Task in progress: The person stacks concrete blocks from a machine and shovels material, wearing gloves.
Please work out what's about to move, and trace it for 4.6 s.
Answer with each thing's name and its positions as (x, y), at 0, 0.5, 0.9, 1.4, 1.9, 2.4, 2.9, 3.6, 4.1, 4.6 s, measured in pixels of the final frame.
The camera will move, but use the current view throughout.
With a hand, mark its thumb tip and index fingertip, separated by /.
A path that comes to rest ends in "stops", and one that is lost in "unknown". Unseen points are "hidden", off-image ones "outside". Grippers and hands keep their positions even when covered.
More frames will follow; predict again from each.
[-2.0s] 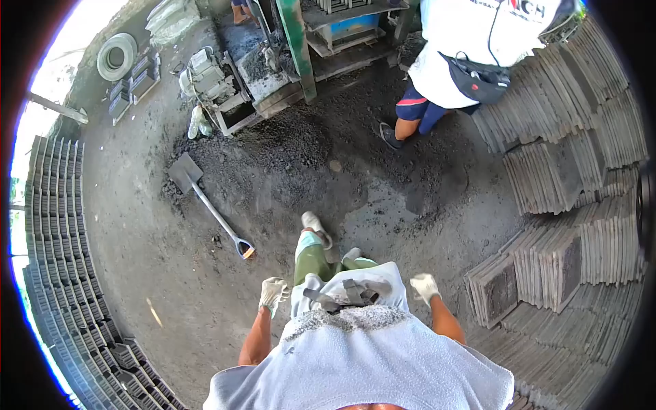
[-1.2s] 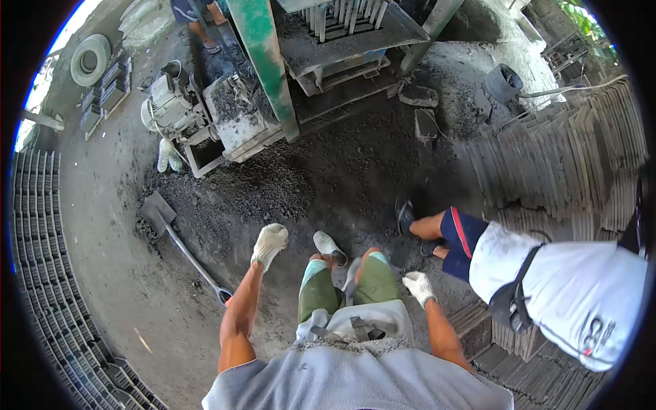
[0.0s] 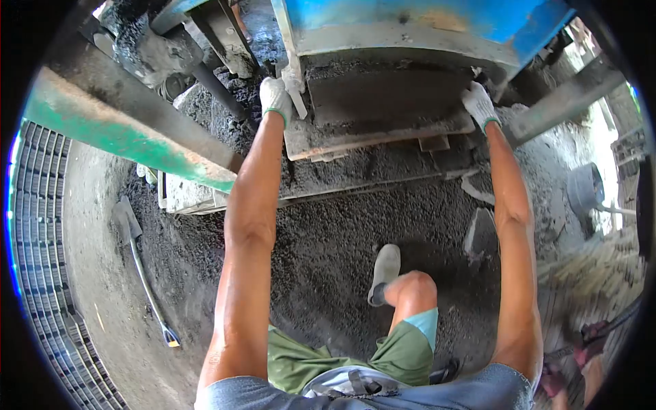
board with three hollow concrete blocks: (387, 100) (397, 130) (290, 366) hidden hidden hidden hidden hidden hidden (45, 318)
left hand: (291, 75)/(288, 83) (293, 130)/(287, 138) outside unknown
right hand: (459, 87)/(460, 85) (488, 141)/(479, 129) (488, 389)/(477, 378) outside unknown

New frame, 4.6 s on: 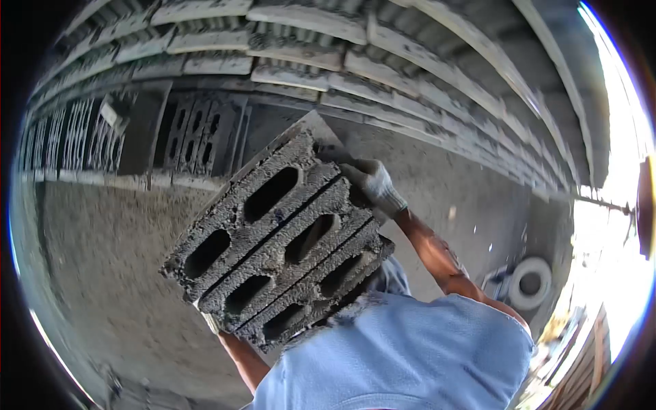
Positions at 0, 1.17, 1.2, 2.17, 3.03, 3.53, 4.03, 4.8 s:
board with three hollow concrete blocks: (282, 241) (282, 162) (280, 161) (275, 155) (272, 159) stops
wooden hand float: (113, 113) hidden hidden hidden hidden hidden hidden (259, 162)
left hand: (204, 279)/(206, 273) (268, 198)/(266, 200) (267, 195)/(265, 197) (251, 172)/(254, 172) (250, 238)/(251, 238) unknown
right hand: (345, 167)/(345, 170) (292, 122)/(285, 121) (292, 121)/(284, 120) (279, 116)/(280, 112) (171, 124)/(171, 117) unknown

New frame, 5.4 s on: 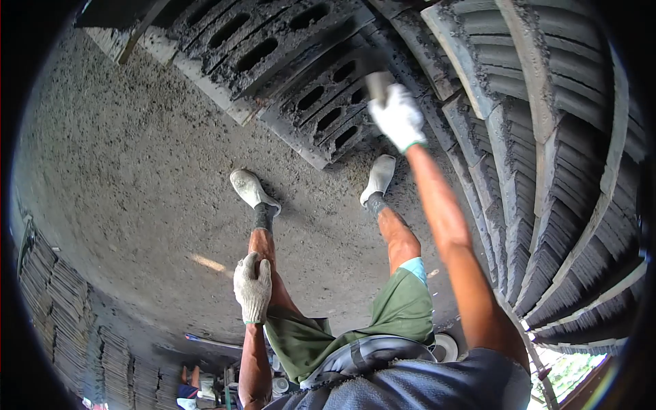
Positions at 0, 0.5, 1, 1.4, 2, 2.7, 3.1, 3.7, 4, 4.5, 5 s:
wooden hand float: (375, 78) (285, 160) (335, 97) (279, 66) hidden hidden hidden hidden hidden hidden hidden
left hand: (265, 264)/(256, 257) (272, 267)/(266, 262) (271, 266)/(266, 263) (255, 337)/(254, 331) (198, 409)/outside (178, 391)/(179, 387) (165, 398)/(166, 398) (161, 387)/(161, 385) (168, 395)/(168, 393) (161, 387)/(160, 385) (168, 391)/(166, 390)
right hand: (378, 100)/(393, 96) (312, 162)/(317, 155) (345, 122)/(359, 117) (293, 77)/(341, 70) (163, 384)/(164, 376) (96, 373)/(96, 371) (110, 361)/(107, 356) (120, 376)/(119, 373) (125, 374)/(123, 370) (136, 381)/(135, 378) (142, 383)/(141, 381)

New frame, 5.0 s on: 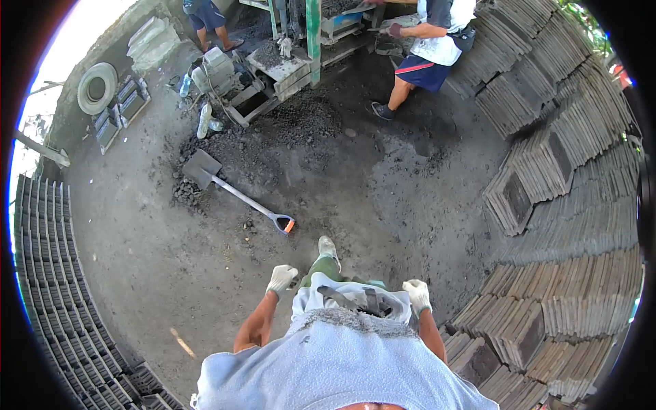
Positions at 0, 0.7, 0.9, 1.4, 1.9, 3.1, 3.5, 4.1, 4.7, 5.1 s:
left hand: (297, 269)/(298, 275) (300, 216)/(302, 221) (307, 230)/(308, 232) (269, 177)/(272, 180) (232, 140)/(234, 143) (289, 106)/(291, 108) (286, 93)/(287, 95) (372, 123)/(369, 129) (378, 109)/(379, 114) (378, 145)/(377, 148)
right hand: (406, 281)/(407, 282) (415, 219)/(415, 222) (416, 189)/(416, 192) (361, 121)/(364, 123) (341, 115)/(345, 118) (380, 95)/(383, 99) (387, 101)/(390, 107) (466, 157)/(466, 157) (448, 112)/(448, 117) (454, 134)/(454, 139)

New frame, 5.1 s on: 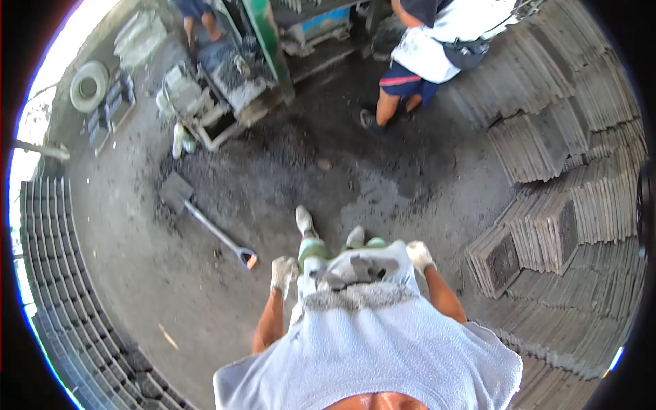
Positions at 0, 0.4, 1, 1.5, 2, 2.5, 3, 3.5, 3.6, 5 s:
board with three hollow concrete blocks: hidden hidden hidden hidden hidden (323, 25) (321, 27) (333, 35) (339, 36) (254, 334)
left hand: (294, 264)/(293, 267) (289, 247)/(290, 253) (291, 245)/(292, 249) (310, 259)/(310, 262) (299, 162)/(296, 165) (299, 57)/(298, 62) (287, 30)/(285, 36) (304, 49)/(301, 55) (310, 50)/(310, 56) (288, 374)/(294, 370)
right hand: (403, 249)/(406, 248) (394, 230)/(396, 230) (403, 246)/(404, 246) (422, 218)/(423, 219) (396, 129)/(396, 130) (390, 94)/(391, 96) (346, 15)/(346, 14) (369, 35)/(367, 34) (371, 35)/(369, 35) (231, 240)/(235, 241)

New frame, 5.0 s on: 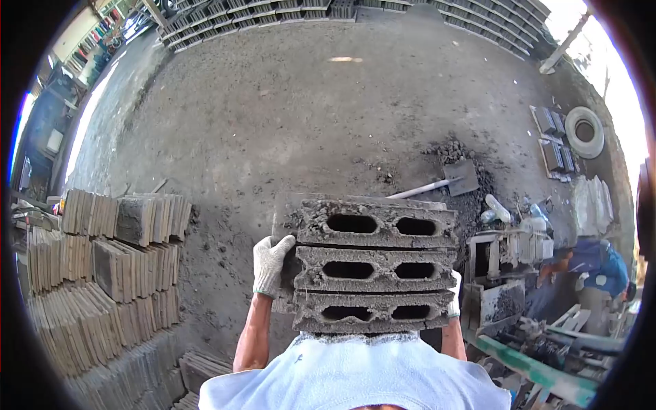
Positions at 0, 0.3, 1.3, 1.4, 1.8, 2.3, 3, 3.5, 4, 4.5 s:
board with three hollow concrete blocks: (371, 266) (321, 128) outside outside outside outside outside outside outside outside
left hand: (291, 239)/(291, 246) (254, 121)/(254, 129) outside outside outside outside outside stops
right hand: (437, 269)/(432, 269) (398, 152)/(394, 157) outside/(379, 2) outside outside outside outside outside outside outside

